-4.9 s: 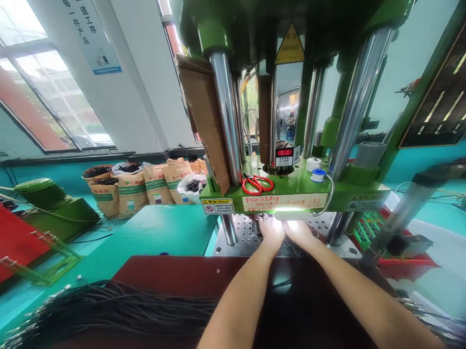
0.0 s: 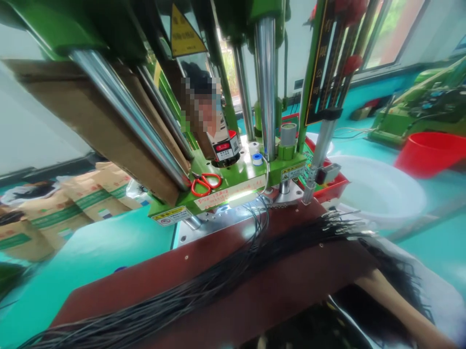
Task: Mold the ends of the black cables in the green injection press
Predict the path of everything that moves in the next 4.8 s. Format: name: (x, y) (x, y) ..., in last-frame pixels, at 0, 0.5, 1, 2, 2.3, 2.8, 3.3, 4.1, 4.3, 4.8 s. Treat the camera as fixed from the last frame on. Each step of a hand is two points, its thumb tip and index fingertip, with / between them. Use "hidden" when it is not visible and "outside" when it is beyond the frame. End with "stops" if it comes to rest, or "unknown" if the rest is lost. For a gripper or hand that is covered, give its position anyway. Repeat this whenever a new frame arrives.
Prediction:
small bunch of black cables with metal plugs: hidden hidden hidden (306, 198) (312, 213) (308, 207) (310, 209) (333, 209) (334, 215) (327, 211)

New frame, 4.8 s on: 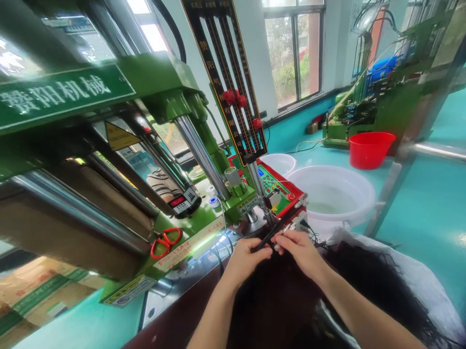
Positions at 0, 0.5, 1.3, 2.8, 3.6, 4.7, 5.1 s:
long metal fixture bar: (244, 239) (244, 239) (244, 239) (254, 251) (260, 263) (260, 261) (257, 267)
small bunch of black cables with metal plugs: (272, 235) (282, 241) (284, 325) (253, 305) (267, 301) (264, 306) (265, 311)
left hand: (271, 249)/(270, 254) (278, 251)/(278, 264) outside (257, 283)/(259, 292) (279, 286)/(275, 297) (272, 283)/(274, 296) (266, 283)/(271, 297)
right hand: (279, 234)/(275, 239) (301, 214)/(301, 219) (267, 318)/(264, 335) (270, 259)/(268, 263) (275, 277)/(267, 267) (277, 275)/(272, 267) (277, 282)/(269, 272)

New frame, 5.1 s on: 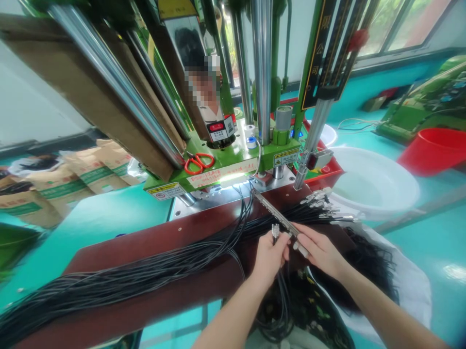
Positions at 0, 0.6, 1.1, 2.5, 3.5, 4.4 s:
long metal fixture bar: (279, 216) (278, 219) (279, 218) (274, 225) stops
small bunch of black cables with metal plugs: (278, 249) (276, 250) (265, 252) (273, 256) (272, 261) (270, 256)
left hand: (287, 231)/(285, 242) (286, 231)/(278, 240) (264, 224)/(263, 233) (271, 226)/(273, 241) (267, 224)/(260, 235) (264, 223)/(259, 233)

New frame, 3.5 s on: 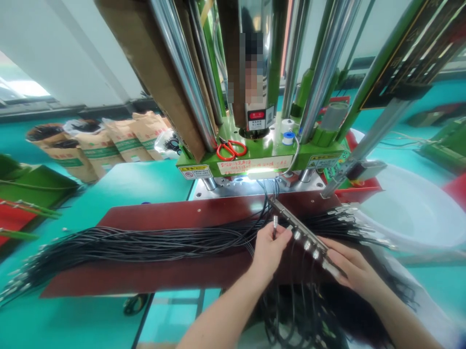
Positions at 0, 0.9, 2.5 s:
long metal fixture bar: (301, 232) (298, 231) (304, 209)
small bunch of black cables with metal plugs: (293, 267) (291, 261) (297, 238)
left hand: (293, 228)/(283, 236) (290, 225)/(281, 235) (224, 256)/(225, 233)
right hand: (326, 247)/(313, 239) (321, 252)/(307, 238) (326, 216)/(318, 213)

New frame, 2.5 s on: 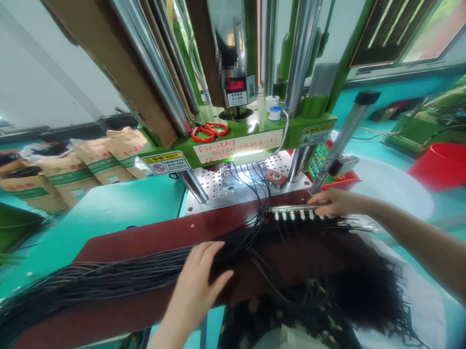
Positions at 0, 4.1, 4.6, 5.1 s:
long metal fixture bar: (296, 208) (255, 209) (255, 209) (259, 206)
small bunch of black cables with metal plugs: (293, 238) (281, 236) (283, 244) hidden
left hand: (224, 269)/(222, 245) (232, 275)/(225, 241) (230, 263)/(223, 234) (243, 240)/(237, 237)

